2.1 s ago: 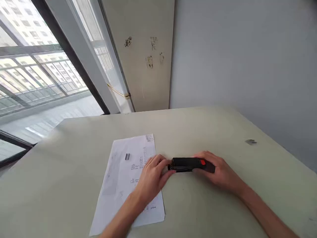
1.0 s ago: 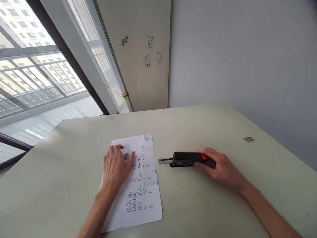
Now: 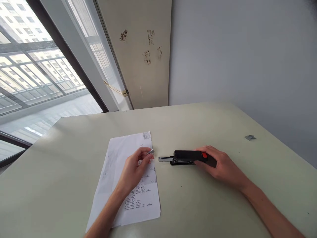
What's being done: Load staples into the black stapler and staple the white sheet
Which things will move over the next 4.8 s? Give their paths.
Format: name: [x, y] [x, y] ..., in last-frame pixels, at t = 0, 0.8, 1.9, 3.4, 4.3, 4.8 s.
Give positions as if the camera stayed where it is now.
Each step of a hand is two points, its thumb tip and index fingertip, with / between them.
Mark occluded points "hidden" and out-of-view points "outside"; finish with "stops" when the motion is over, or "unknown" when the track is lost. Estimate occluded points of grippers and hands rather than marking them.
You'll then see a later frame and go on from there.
black stapler with red button: [193, 157] [193, 157] [193, 158] [188, 167] [190, 159] [189, 158]
white printed sheet: [127, 177] [127, 177] [127, 177] [127, 177] [125, 178] [131, 191]
small silver strip of staples: [151, 152] [161, 158] [163, 160] hidden hidden hidden
left hand: [152, 154]/[152, 153] [160, 159]/[163, 156] [163, 163]/[161, 156] [172, 174]/[168, 168] [131, 145]/[124, 138] [136, 143]/[132, 142]
right hand: [196, 161]/[193, 155] [196, 160]/[192, 154] [196, 161]/[193, 155] [188, 170]/[186, 164] [190, 161]/[189, 155] [190, 161]/[189, 155]

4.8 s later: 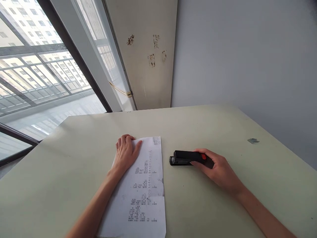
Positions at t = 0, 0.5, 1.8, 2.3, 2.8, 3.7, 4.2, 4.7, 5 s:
white printed sheet: [135, 186] [144, 197] [142, 200] [148, 201] [149, 200] [151, 201] [156, 205] [163, 206] [163, 206]
left hand: [140, 141]/[136, 141] [150, 151]/[146, 148] [156, 150]/[151, 153] [163, 150]/[158, 152] [166, 150]/[161, 153] [171, 150]/[161, 154] [170, 152]/[164, 149] [180, 174]/[176, 152] [178, 175]/[174, 153]
right hand: [193, 161]/[191, 155] [193, 161]/[191, 155] [194, 159]/[193, 153] [194, 159]/[193, 153] [193, 159]/[192, 153] [195, 161]/[194, 155] [195, 162]/[194, 156] [186, 141]/[181, 143] [173, 141]/[170, 142]

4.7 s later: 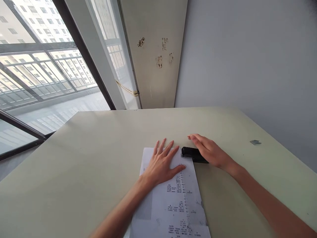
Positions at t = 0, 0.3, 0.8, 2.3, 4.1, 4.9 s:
white printed sheet: [169, 195] [169, 195] [169, 195] [169, 195] hidden [241, 167]
left hand: [185, 168]/[181, 148] [183, 168]/[180, 148] [183, 169]/[180, 146] [183, 168]/[177, 148] [156, 140]/[160, 148] [164, 148]/[163, 152]
right hand: [192, 137]/[186, 140] [179, 136]/[175, 139] [176, 139]/[175, 139] [178, 138]/[174, 136] unknown

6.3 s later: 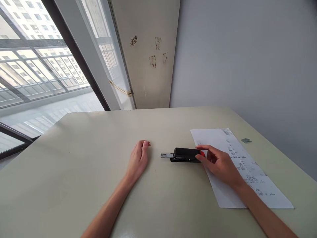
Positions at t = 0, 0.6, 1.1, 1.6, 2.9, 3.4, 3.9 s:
black stapler with red button: [188, 155] [178, 165] [179, 158] [180, 157] [180, 157] [180, 155] [155, 139]
small silver strip of staples: [169, 156] [160, 156] [152, 156] [154, 158] hidden [216, 147] [216, 147]
left hand: [146, 142]/[151, 146] [145, 140]/[159, 142] [148, 144]/[155, 144] [150, 144]/[159, 146] [150, 146]/[152, 145] [167, 161]/[165, 144] [150, 144]/[144, 136]
right hand: [197, 154]/[195, 150] [177, 154]/[172, 162] [180, 154]/[178, 154] [177, 159]/[176, 148] [204, 155]/[202, 149] [192, 165]/[188, 155] [193, 167]/[189, 150]

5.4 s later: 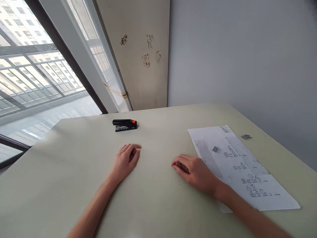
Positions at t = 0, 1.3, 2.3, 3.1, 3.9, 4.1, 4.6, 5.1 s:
white printed sheet: [235, 168] [225, 167] [164, 166] [124, 176] stops
left hand: [140, 151]/[142, 150] [140, 150]/[141, 149] [140, 173]/[137, 151] [106, 151]/[105, 144] [102, 152]/[107, 142] stops
right hand: [176, 166]/[175, 171] [178, 159]/[182, 164] [191, 145]/[193, 155] [185, 148]/[188, 158] [185, 150]/[188, 160] stops

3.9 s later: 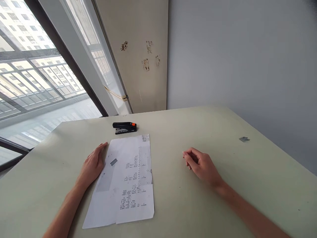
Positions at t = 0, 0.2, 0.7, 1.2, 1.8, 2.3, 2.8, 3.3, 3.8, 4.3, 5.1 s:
black stapler with red button: [125, 127] [125, 127] [125, 127] [125, 127] [125, 127] [125, 127] [125, 127] [125, 127] [126, 128] [148, 132] [188, 165]
left hand: [102, 155]/[107, 145] [102, 157]/[107, 145] [102, 157]/[107, 146] [102, 157]/[107, 146] [102, 157]/[108, 146] [103, 157]/[108, 146] [103, 158]/[108, 147] [113, 135]/[114, 128] [126, 128]/[126, 125] [148, 135]/[146, 130] [182, 172]/[179, 158]
right hand: [184, 153]/[187, 163] [183, 153]/[187, 164] [182, 154]/[186, 164] [183, 154]/[186, 164] [182, 155]/[186, 164] [182, 155]/[186, 165] [182, 156]/[187, 166] [182, 156]/[186, 167] [182, 155]/[186, 166] [188, 150]/[189, 158] [194, 145]/[194, 152]

